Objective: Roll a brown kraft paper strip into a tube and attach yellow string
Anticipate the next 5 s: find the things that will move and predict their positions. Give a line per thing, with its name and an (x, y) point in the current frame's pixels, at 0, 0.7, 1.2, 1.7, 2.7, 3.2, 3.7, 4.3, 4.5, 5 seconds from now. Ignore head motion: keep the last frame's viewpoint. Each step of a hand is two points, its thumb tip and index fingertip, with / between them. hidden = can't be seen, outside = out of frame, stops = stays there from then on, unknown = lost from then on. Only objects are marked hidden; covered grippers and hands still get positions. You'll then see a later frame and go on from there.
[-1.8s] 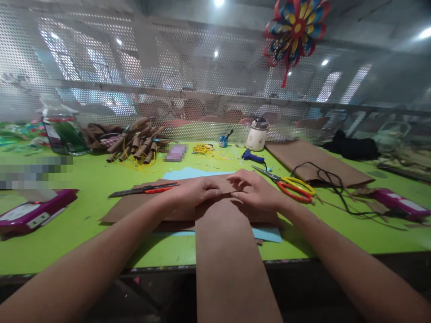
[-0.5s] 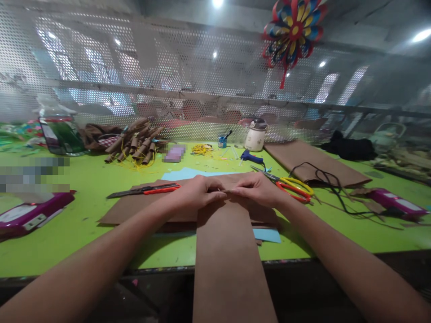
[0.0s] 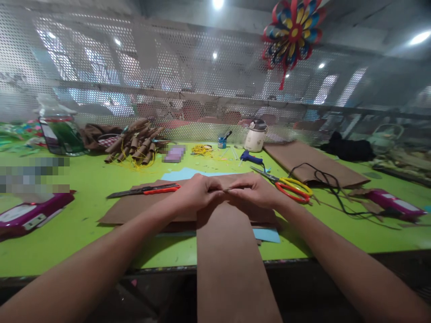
brown kraft paper strip: (231, 251) (223, 251) (225, 252) (228, 250) (232, 248) (231, 249) (233, 246) (244, 245) (234, 241) (226, 245)
left hand: (222, 195)/(221, 198) (219, 194)/(219, 198) (224, 195)/(219, 201) (224, 197)/(221, 202) (219, 194)/(213, 200) (216, 195)/(209, 202) (216, 189)/(206, 198) (222, 191)/(215, 206) (231, 201)/(231, 209) (222, 188)/(221, 194)
right hand: (232, 194)/(226, 193) (232, 194)/(225, 196) (233, 193)/(231, 198) (232, 197)/(227, 200) (231, 192)/(227, 195) (236, 191)/(241, 200) (240, 187)/(244, 193) (235, 199)/(222, 181) (236, 197)/(229, 195) (230, 196)/(226, 200)

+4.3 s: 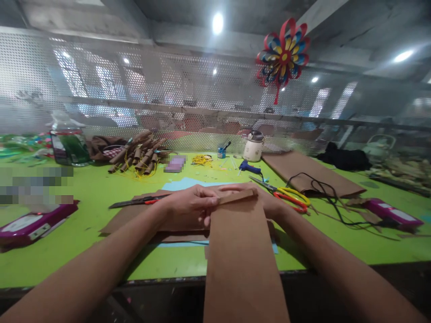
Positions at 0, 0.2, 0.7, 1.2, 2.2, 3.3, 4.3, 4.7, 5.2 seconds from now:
brown kraft paper strip: (242, 255) (233, 251) (225, 256) (232, 266) (233, 265) (246, 257) (236, 260) stops
left hand: (221, 201)/(214, 216) (229, 210)/(229, 219) (221, 198)/(220, 204) (216, 208)/(215, 210) (209, 216)/(208, 214) (222, 201)/(221, 209) (225, 204)/(227, 208) (222, 206)/(222, 210) (223, 208)/(222, 211)
right hand: (234, 208)/(221, 191) (233, 207)/(227, 205) (229, 206)/(225, 210) (227, 208)/(225, 209) (235, 210)/(237, 213) (236, 199)/(236, 204) (230, 202)/(230, 206) (231, 202)/(231, 206) (231, 205)/(224, 204)

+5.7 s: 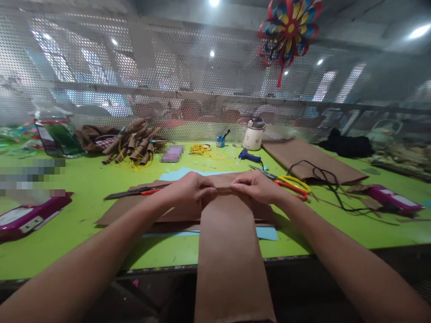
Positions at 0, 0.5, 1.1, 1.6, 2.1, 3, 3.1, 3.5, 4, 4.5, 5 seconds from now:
brown kraft paper strip: (230, 246) (227, 249) (221, 246) (218, 247) (259, 243) (216, 253) (211, 253) (219, 243) (219, 249) (219, 258) (228, 255)
left hand: (215, 193)/(209, 201) (219, 195)/(219, 199) (216, 194)/(215, 199) (210, 195)/(208, 200) (225, 197)/(226, 207) (219, 199)/(219, 205) (217, 198)/(214, 205) (206, 200)/(207, 203) (206, 203)/(205, 204) (207, 205)/(205, 205) (217, 191)/(210, 200)
right hand: (233, 188)/(235, 195) (229, 193)/(232, 200) (227, 194)/(231, 202) (232, 191)/(244, 201) (238, 199)/(227, 190) (227, 198)/(225, 201) (226, 199)/(226, 201) (227, 201)/(225, 203) (231, 202)/(230, 206) (235, 206)/(238, 207) (235, 197)/(235, 200)

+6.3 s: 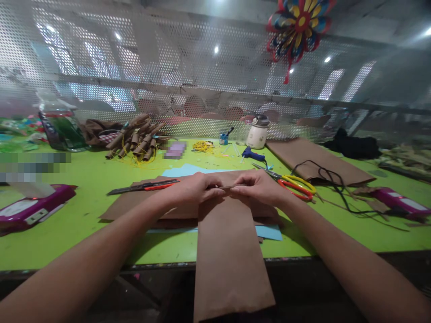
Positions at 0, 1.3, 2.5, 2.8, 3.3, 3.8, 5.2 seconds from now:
brown kraft paper strip: (229, 246) (236, 233) (226, 236) (231, 231) (230, 241) (202, 239) (224, 247)
left hand: (223, 193)/(222, 195) (217, 187)/(208, 196) (215, 187)/(206, 194) (217, 181)/(203, 192) (233, 194)/(230, 209) (220, 169)/(223, 181) (220, 195)/(216, 199)
right hand: (233, 191)/(233, 192) (239, 181)/(234, 186) (236, 182)/(245, 193) (244, 170)/(247, 185) (241, 196)/(234, 192) (233, 195)/(229, 197) (226, 196)/(226, 199)

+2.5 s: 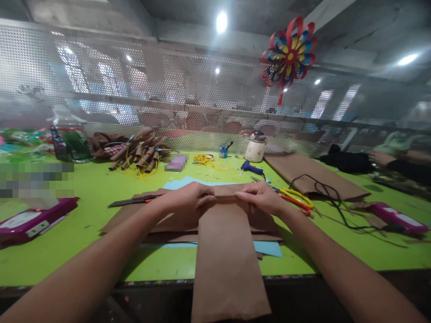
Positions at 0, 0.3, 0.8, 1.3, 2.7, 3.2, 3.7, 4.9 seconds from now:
brown kraft paper strip: (227, 251) (232, 246) (232, 256) (204, 254) (225, 264) (226, 267) (223, 265) (234, 255)
left hand: (216, 201)/(208, 207) (219, 194)/(205, 205) (235, 208)/(231, 222) (221, 183)/(224, 194) (221, 209)/(217, 213) (210, 214)/(206, 217) (209, 218)/(206, 217) (225, 204)/(225, 212)
right hand: (237, 195)/(245, 207) (244, 184)/(247, 199) (242, 210)/(235, 205) (234, 209)/(230, 211) (227, 210)/(227, 212) (232, 212)/(230, 214) (238, 217)/(237, 218) (237, 202)/(229, 200)

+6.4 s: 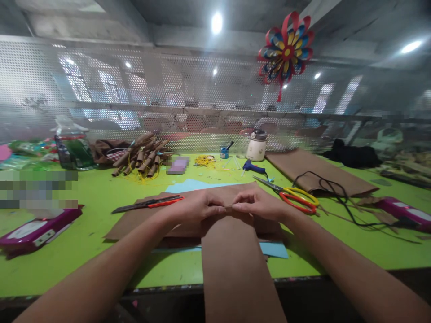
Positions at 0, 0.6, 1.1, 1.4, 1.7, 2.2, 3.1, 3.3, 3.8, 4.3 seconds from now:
brown kraft paper strip: (236, 262) (234, 264) (240, 263) (243, 265) (246, 265) (253, 261) (253, 249) (262, 260) (276, 265) (290, 240)
left hand: (227, 211)/(224, 219) (231, 209)/(230, 216) (229, 209)/(224, 216) (229, 210)/(226, 217) (231, 212)/(229, 220) (228, 210)/(217, 219) (225, 201)/(216, 211) (231, 208)/(222, 220) (235, 219)/(231, 231) (219, 184)/(221, 191)
right hand: (234, 209)/(235, 213) (234, 206)/(239, 217) (237, 205)/(245, 215) (239, 207)/(247, 216) (239, 211)/(237, 217) (241, 205)/(244, 210) (251, 177)/(245, 185) (244, 213)/(229, 198) (254, 224)/(241, 224) (238, 201)/(232, 205)

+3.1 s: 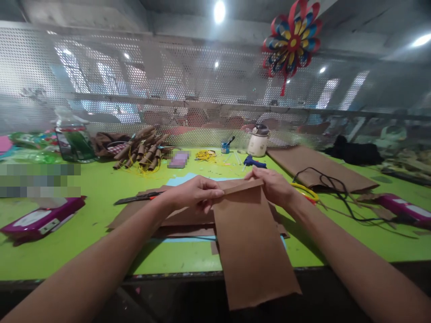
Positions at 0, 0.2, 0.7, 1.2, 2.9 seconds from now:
brown kraft paper strip: (252, 240) (261, 250) (275, 254) (288, 232) (237, 249)
left hand: (226, 194)/(217, 204) (232, 200)/(222, 213) (236, 211)/(231, 223) (220, 177)/(222, 185) (220, 206)/(217, 210)
right hand: (251, 171)/(245, 179) (244, 205)/(229, 191) (254, 215)/(241, 215) (239, 194)/(232, 198) (239, 206)/(239, 208)

